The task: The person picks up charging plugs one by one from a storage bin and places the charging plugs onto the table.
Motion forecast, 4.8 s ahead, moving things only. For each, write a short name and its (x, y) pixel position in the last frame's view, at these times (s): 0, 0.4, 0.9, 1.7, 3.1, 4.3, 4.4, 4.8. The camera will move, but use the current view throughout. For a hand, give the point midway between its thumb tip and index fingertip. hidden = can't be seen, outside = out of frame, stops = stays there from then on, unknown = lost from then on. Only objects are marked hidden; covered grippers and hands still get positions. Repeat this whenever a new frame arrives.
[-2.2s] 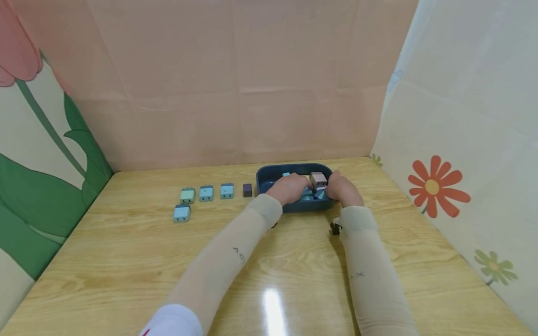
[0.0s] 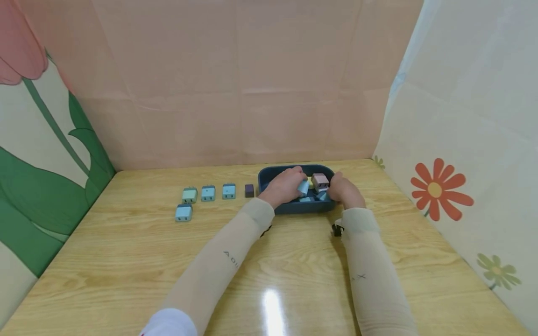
pale blue charging plug: (303, 188) (298, 186) (285, 186) (266, 178) (230, 190) (208, 197) (207, 199) (206, 204)
left hand: (319, 189) (315, 186) (302, 185) (284, 178) (247, 190) (224, 196) (224, 198) (223, 203)

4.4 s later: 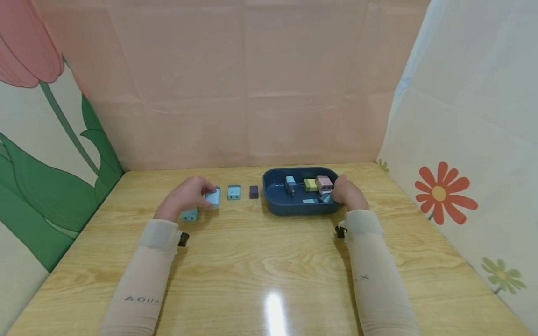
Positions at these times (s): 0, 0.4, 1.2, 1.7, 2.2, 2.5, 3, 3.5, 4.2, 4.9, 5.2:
pale blue charging plug: (213, 199) (211, 204) (211, 208) stops
left hand: (229, 199) (228, 203) (228, 206) (227, 208) (228, 209) (228, 207) (231, 196) (238, 193) (288, 189) (324, 181) (325, 185)

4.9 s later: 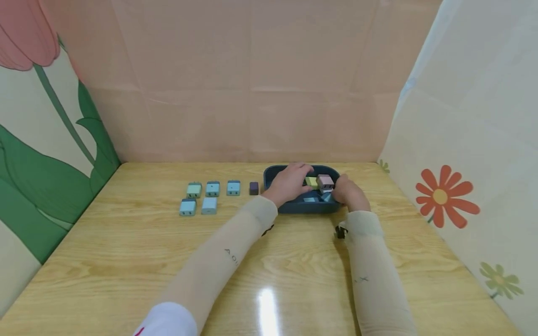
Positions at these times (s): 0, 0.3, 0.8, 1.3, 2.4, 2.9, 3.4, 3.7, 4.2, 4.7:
left hand: (326, 180) (327, 184) (325, 185) (320, 188) (318, 189) (320, 189) (318, 191) (318, 191) (317, 194) (311, 191)

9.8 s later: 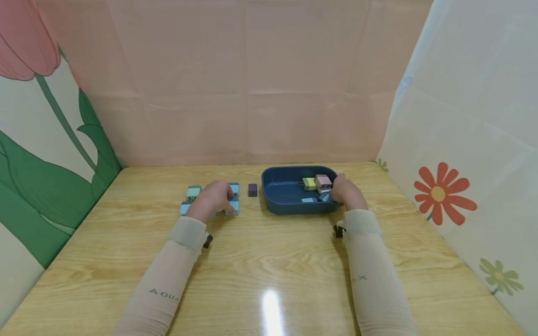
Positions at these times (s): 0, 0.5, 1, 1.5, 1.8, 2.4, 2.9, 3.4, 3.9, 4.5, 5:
blue two-port charging plug: (308, 200) (308, 200) (308, 200) (308, 200) (308, 200) (308, 200) (307, 199) (305, 198) (303, 197) (297, 194) (297, 195)
left hand: (249, 205) (248, 199) (248, 204) (250, 202) (254, 198) (298, 198) (332, 200) (333, 200) (319, 196) (313, 194) (310, 193)

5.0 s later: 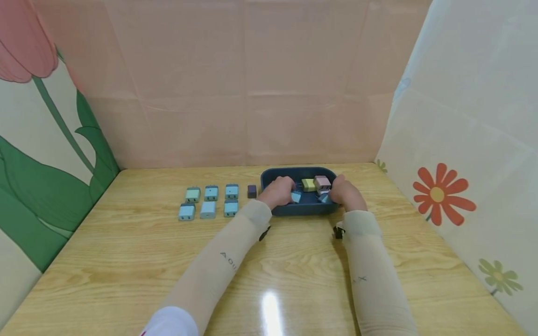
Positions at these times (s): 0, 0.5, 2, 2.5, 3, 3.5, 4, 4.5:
blue two-port charging plug: (296, 196) (298, 198) (298, 188) (284, 181) (255, 173) (247, 179) (248, 190) (252, 201)
left hand: (310, 194) (313, 196) (314, 186) (299, 181) (271, 173) (263, 179) (264, 188) (268, 199)

